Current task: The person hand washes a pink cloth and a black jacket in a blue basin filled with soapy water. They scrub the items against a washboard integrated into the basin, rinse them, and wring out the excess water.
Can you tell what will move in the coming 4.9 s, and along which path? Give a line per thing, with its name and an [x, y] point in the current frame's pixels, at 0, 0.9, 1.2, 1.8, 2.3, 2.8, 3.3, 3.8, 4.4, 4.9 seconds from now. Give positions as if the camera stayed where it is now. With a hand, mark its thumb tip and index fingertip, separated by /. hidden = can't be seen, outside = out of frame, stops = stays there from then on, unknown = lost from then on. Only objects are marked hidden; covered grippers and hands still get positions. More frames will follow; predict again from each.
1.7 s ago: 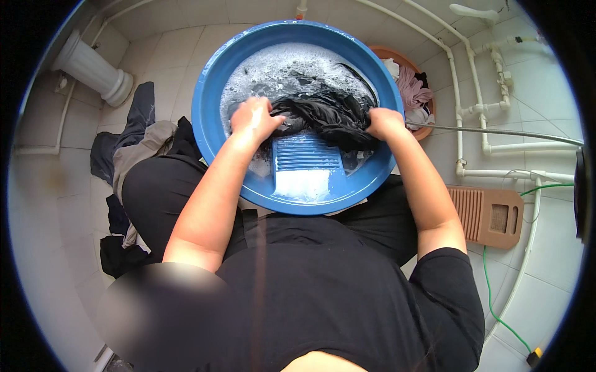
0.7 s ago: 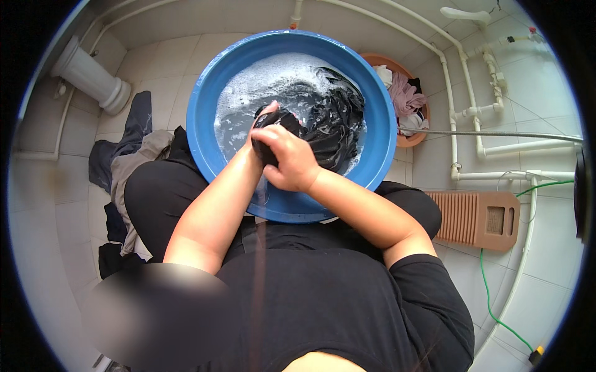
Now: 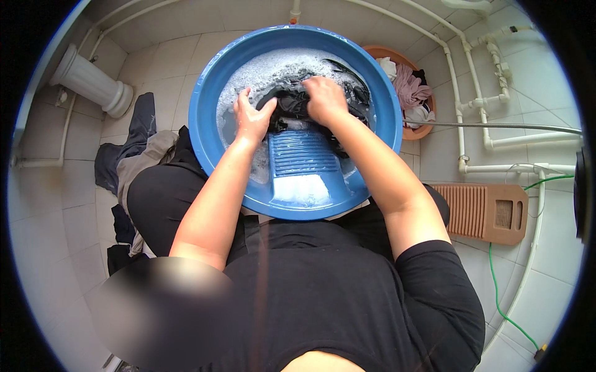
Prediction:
black garment: [293, 105] [295, 119] [292, 126] [284, 115] [284, 102] [286, 115] [279, 110] [300, 116] [309, 83] [296, 100]
left hand: [274, 102]/[248, 92] [272, 99]/[292, 102] [274, 107]/[290, 112] [259, 99]/[271, 100] [262, 101]/[258, 98] [271, 108]/[287, 110] [263, 114]/[240, 103] [289, 135]/[287, 104] [285, 78]/[282, 63] [253, 130]/[259, 97]
right hand: [309, 101]/[307, 87] [303, 123]/[289, 107] [263, 158]/[267, 151] [291, 96]/[301, 99] [308, 109]/[305, 96] [272, 140]/[277, 133] [300, 132]/[295, 106] [317, 120]/[328, 108] [338, 102]/[347, 84] [311, 121]/[319, 107]

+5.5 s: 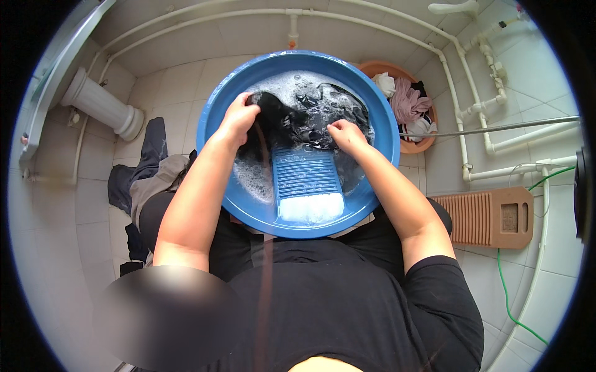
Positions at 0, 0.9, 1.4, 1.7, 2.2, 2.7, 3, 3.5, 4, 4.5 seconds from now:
black garment: [284, 119] [296, 144] [304, 165] [304, 180] [305, 184] [302, 183] [299, 167] [302, 186] [302, 168] [273, 127]
left hand: [259, 109]/[259, 98] [264, 113]/[291, 117] [296, 143]/[291, 146] [302, 154]/[295, 143] [301, 156]/[296, 160] [298, 161]/[294, 164] [290, 141]/[283, 141] [303, 165]/[298, 171] [293, 139]/[292, 142] [240, 131]/[234, 128]
right hand: [327, 127]/[331, 128] [315, 115]/[292, 121] [308, 140]/[313, 147] [303, 154]/[310, 150] [303, 167]/[308, 162] [301, 174]/[310, 173] [298, 150]/[309, 146] [301, 178]/[308, 175] [307, 149]/[312, 153] [317, 105]/[316, 103]

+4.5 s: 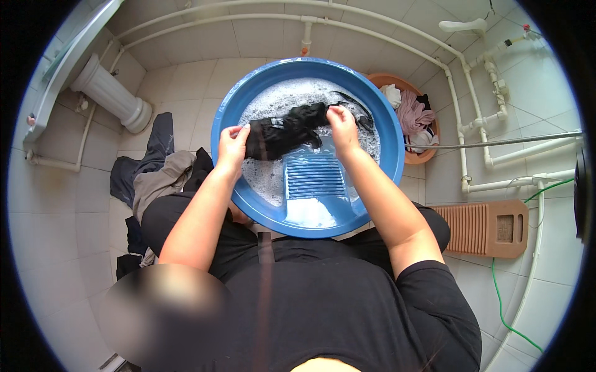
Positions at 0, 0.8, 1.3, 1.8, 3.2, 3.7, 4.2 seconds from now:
black garment: [287, 130] [299, 117] [284, 109] [318, 114] [313, 175] [312, 176] [310, 171]
left hand: [256, 131]/[249, 128] [259, 137]/[252, 128] [270, 98]/[269, 87] [285, 106]/[308, 90] [309, 153]/[303, 150] [308, 155]/[303, 150] [306, 150]/[299, 148]
right hand: [330, 112]/[328, 111] [306, 162]/[309, 156] [314, 149]/[317, 144] [346, 104]/[321, 99] [316, 161]/[321, 156] [312, 161]/[322, 153] [310, 155]/[314, 150]

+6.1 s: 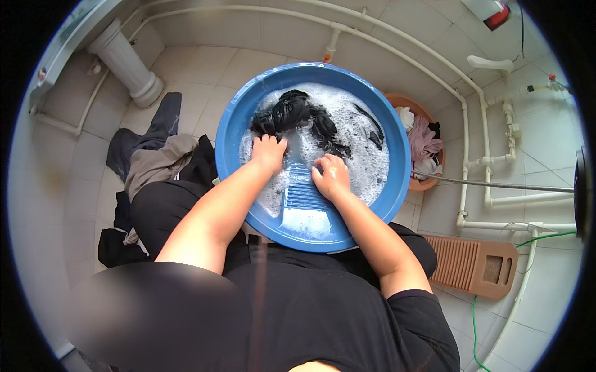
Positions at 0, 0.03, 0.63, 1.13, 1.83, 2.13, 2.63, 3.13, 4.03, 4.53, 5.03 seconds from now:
black garment: [291, 116] [292, 116] [301, 115] [288, 127] [328, 118] [330, 141] [321, 167] [317, 170] [314, 161] [284, 101] [282, 120]
left hand: [276, 165]/[282, 139] [276, 163]/[282, 139] [271, 155]/[276, 141] [270, 129]/[271, 116] [273, 107]/[293, 101] [284, 121]/[312, 128] [315, 154]/[312, 153] [313, 150]/[306, 144] [288, 175]/[290, 153] [256, 82]/[256, 71] [270, 166]/[275, 134]
right hand: [315, 170]/[319, 166] [314, 170]/[318, 166] [312, 167]/[317, 164] [315, 165]/[319, 156] [363, 117]/[355, 106] [352, 149]/[342, 134] [333, 153]/[330, 156] [324, 151]/[334, 152] [332, 191]/[344, 155] [325, 100]/[324, 90] [317, 175]/[318, 166]

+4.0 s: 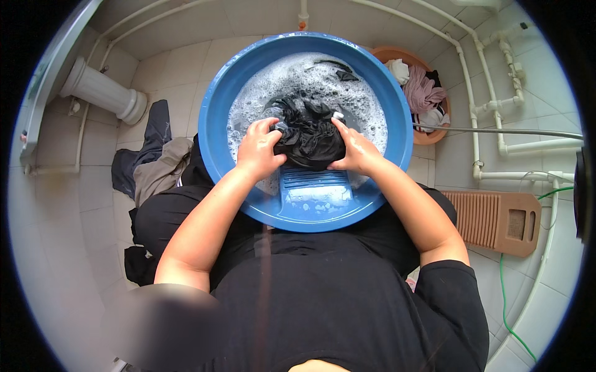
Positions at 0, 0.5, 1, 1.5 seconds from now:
black garment: [305, 135] [249, 83] [265, 100] [274, 94]
left hand: [281, 155]/[278, 132] [209, 74]/[207, 63] [264, 149]/[261, 115] [266, 122]/[246, 113]
right hand: [331, 162]/[337, 122] [295, 70]/[294, 59] [313, 148]/[312, 139] [306, 154]/[305, 148]

